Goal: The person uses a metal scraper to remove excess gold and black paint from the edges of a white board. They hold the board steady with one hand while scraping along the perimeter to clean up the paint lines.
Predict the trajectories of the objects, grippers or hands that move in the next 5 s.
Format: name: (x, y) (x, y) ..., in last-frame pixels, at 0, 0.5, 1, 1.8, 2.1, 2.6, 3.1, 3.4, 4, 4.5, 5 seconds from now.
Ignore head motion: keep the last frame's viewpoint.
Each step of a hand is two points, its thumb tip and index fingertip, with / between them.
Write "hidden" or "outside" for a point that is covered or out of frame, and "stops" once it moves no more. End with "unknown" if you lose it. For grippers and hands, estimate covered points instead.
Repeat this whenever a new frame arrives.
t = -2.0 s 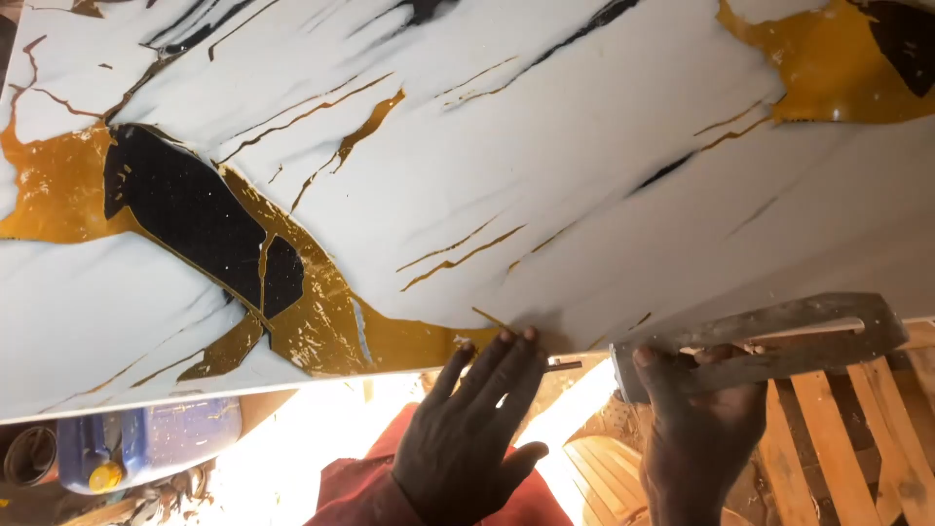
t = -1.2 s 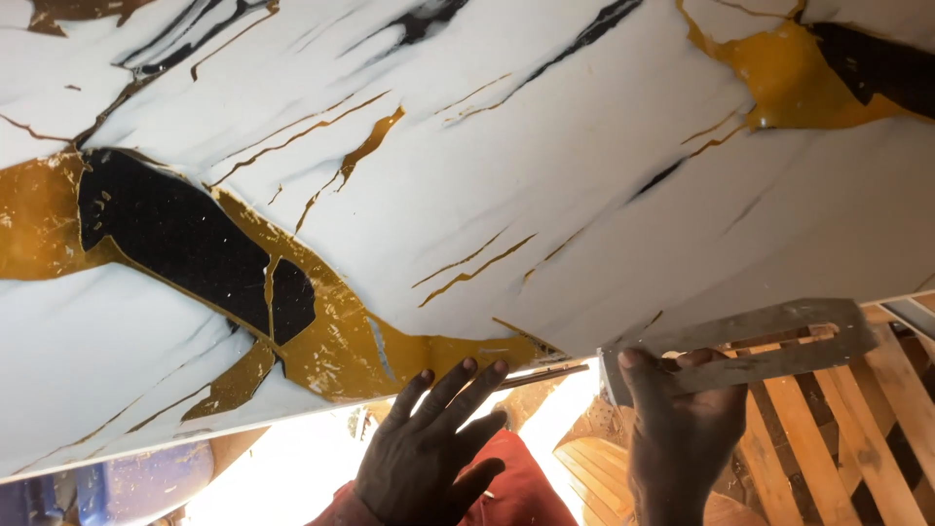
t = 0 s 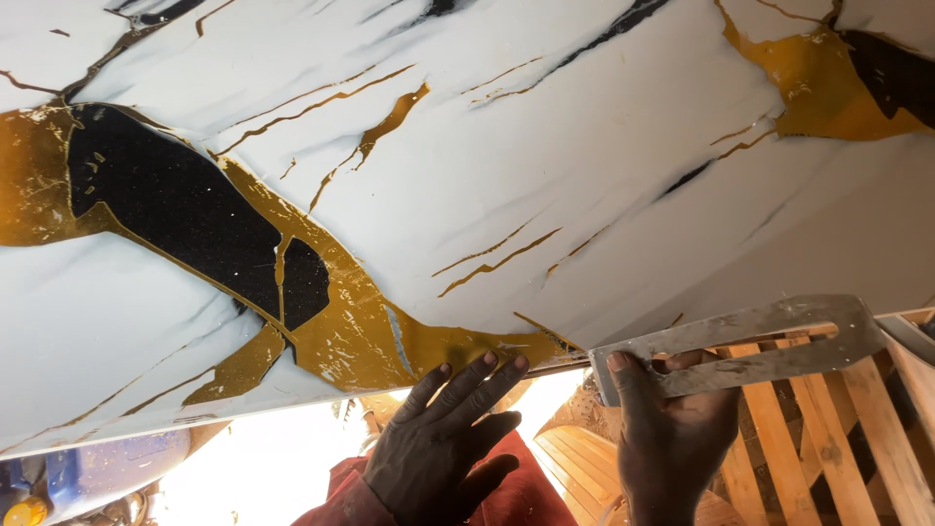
slotted metal scraper blade: (736, 348) (754, 352) (730, 347) (693, 345) (699, 349) (679, 352) (705, 359) (726, 370) (706, 364) (712, 355) (705, 345)
left hand: (513, 459)/(511, 427) (511, 460)/(508, 428) (510, 462)/(505, 431) (506, 463)/(498, 433) (497, 473)/(497, 434) (476, 451)/(468, 428) (473, 482)/(459, 439) (473, 487)/(457, 446) (472, 497)/(466, 452) (473, 493)/(461, 448) (472, 495)/(455, 449)
right hand: (621, 356)/(664, 369) (639, 352)/(682, 368) (620, 353)/(666, 364) (584, 359)/(625, 373) (590, 359)/(629, 364) (572, 360)/(605, 362) (596, 355)/(636, 374) (612, 364)/(630, 384) (600, 363)/(640, 378) (605, 354)/(641, 371) (599, 346)/(640, 365)

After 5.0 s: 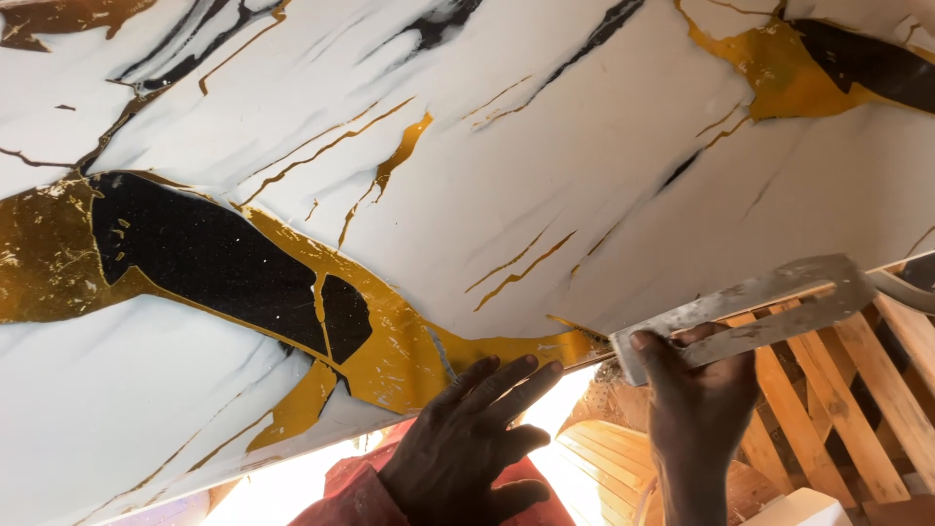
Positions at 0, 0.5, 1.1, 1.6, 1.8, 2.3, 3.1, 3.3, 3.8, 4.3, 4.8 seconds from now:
slotted metal scraper blade: (742, 319) (724, 327) (731, 331) (731, 334) (725, 336) (722, 337) (726, 335) (722, 332) (729, 330) (717, 331) (734, 345)
left hand: (555, 490)/(529, 450) (559, 487)/(528, 451) (556, 488)/(527, 452) (548, 486)/(527, 452) (555, 489)/(525, 451) (557, 489)/(531, 448) (543, 499)/(528, 447) (549, 488)/(526, 450) (545, 487)/(521, 453) (536, 488)/(521, 453) (561, 462)/(545, 359)
right hand: (644, 335)/(684, 346) (631, 346)/(670, 352) (632, 351)/(673, 360) (632, 350)/(669, 361) (626, 355)/(665, 368) (622, 356)/(659, 366) (621, 355)/(646, 348) (623, 351)/(659, 357) (629, 348)/(668, 356) (624, 349)/(666, 355) (632, 356)/(665, 356)

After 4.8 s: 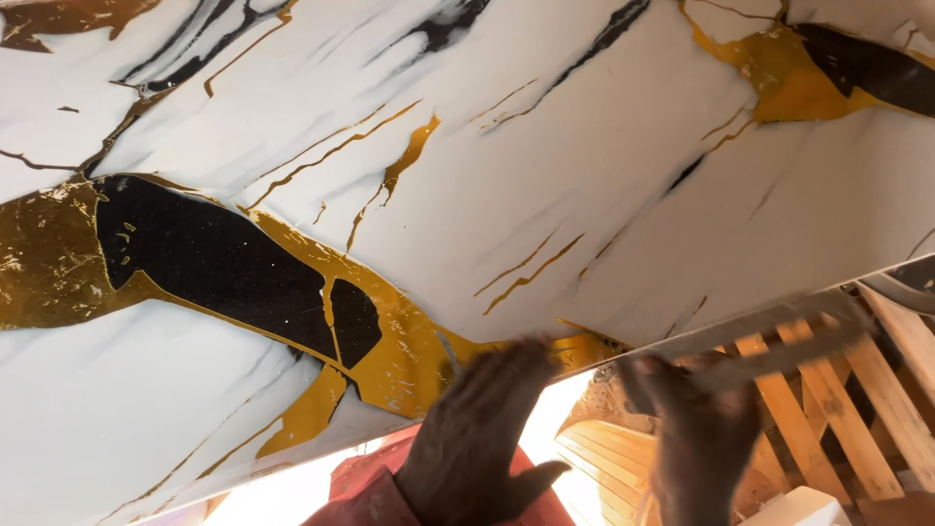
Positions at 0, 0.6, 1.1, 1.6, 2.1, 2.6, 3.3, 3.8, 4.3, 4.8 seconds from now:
slotted metal scraper blade: (745, 348) (833, 398) (740, 325) (731, 322) (729, 320) (730, 316) (733, 307) (711, 305) (712, 319) (714, 322)
left hand: (577, 466)/(559, 363) outside/(634, 491) (451, 416)/(425, 321) (453, 408)/(425, 317) stops
right hand: (643, 359)/(675, 358) (739, 386)/(788, 385) (642, 352)/(686, 353) (636, 350)/(680, 351) (629, 343)/(677, 345) (632, 337)/(678, 342) (644, 331)/(691, 341) (626, 335)/(672, 338) (622, 348)/(665, 350) (622, 346)/(665, 352)

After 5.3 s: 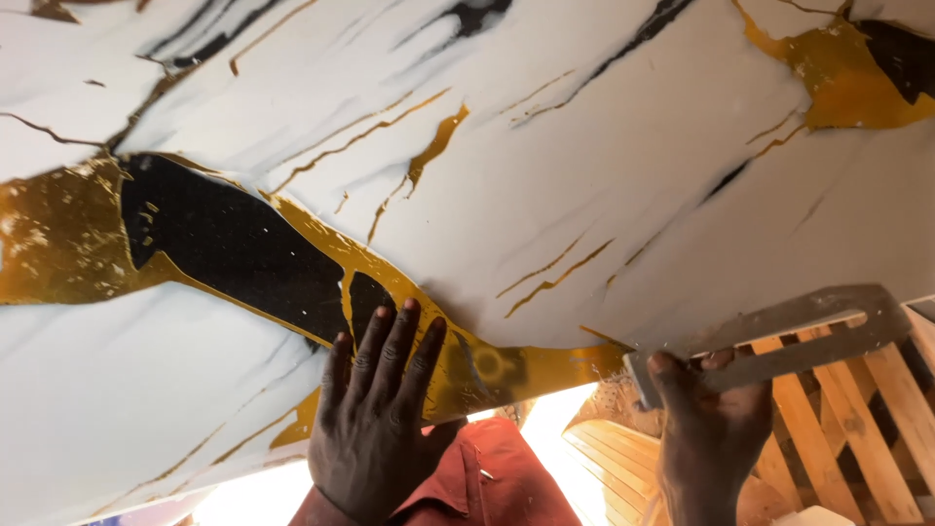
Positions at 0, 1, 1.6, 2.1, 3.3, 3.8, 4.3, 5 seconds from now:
slotted metal scraper blade: (767, 342) (694, 359) (825, 440) outside (912, 427) (778, 361) (792, 354) (776, 349)
left hand: (467, 410)/(438, 323) (463, 406)/(439, 328) (506, 342)/(448, 256) (683, 425)/(704, 320) outside/(661, 403) (552, 479)/(552, 389) (521, 483)/(549, 386) (528, 478)/(548, 387)
right hand: (659, 355)/(710, 369) (600, 375)/(639, 380) (751, 416)/(756, 427) outside (864, 414)/(896, 374) (695, 366)/(732, 340) (697, 360)/(745, 340) (684, 363)/(727, 341)

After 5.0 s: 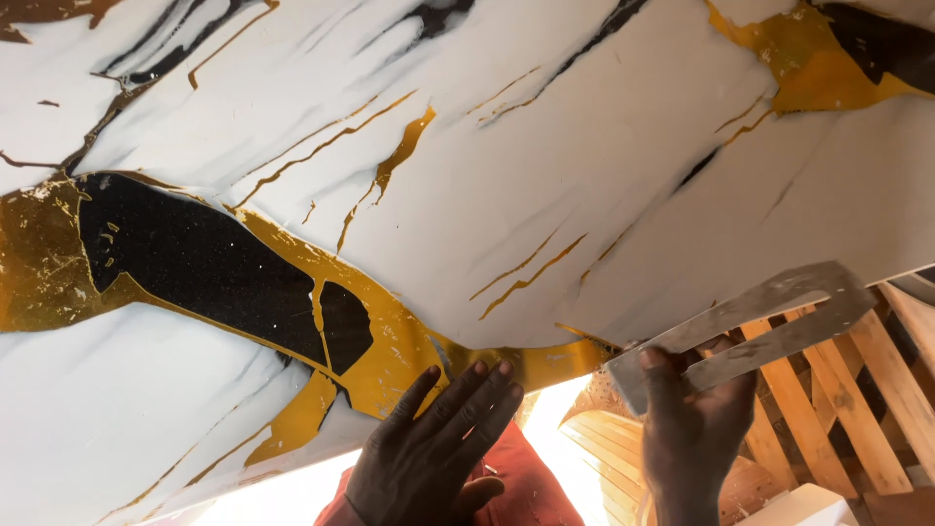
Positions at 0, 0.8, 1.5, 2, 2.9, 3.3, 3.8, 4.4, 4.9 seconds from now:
slotted metal scraper blade: (741, 333) (743, 338) (749, 336) (742, 342) (754, 344) (739, 334) (741, 332) (734, 325) (782, 361)
left hand: (503, 479)/(514, 386) (494, 483)/(516, 385) (516, 482)/(515, 387) (512, 481)/(512, 390) (516, 484)/(514, 387) (512, 476)/(513, 387) (516, 480)/(514, 389) (508, 479)/(512, 387) (526, 482)/(495, 364)
right hand: (651, 352)/(695, 327) (655, 352)/(705, 328) (656, 350)/(700, 334) (651, 354)/(696, 338) (655, 342)/(692, 340) (643, 348)/(669, 344) (641, 352)/(669, 348) (645, 341)/(672, 336) (691, 348)/(749, 322)

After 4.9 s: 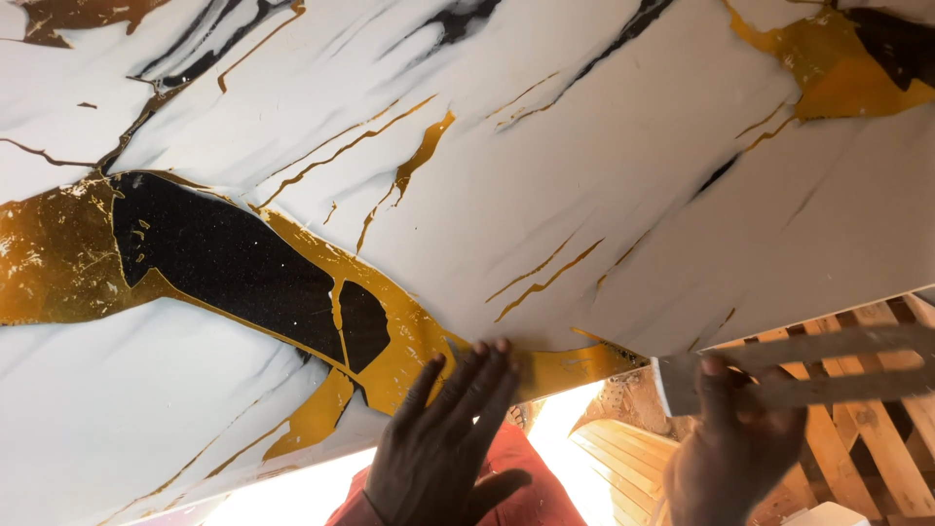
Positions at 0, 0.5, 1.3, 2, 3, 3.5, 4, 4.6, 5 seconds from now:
slotted metal scraper blade: (806, 370) (864, 463) (654, 390) (553, 392) (504, 411) (492, 414) stops
left hand: (544, 482)/(516, 364) (677, 442)/(718, 345) (331, 488)/(287, 418) (236, 479)/(209, 431) outside/(215, 475) (204, 523)/(212, 476) (197, 522)/(209, 479) stops
right hand: (713, 354)/(773, 329) (804, 427)/(820, 442) (568, 405)/(616, 376) (472, 413)/(509, 383) (424, 427)/(435, 433) (412, 432)/(428, 415) (406, 432)/(425, 412) (403, 431)/(419, 420) (407, 427)/(427, 409)

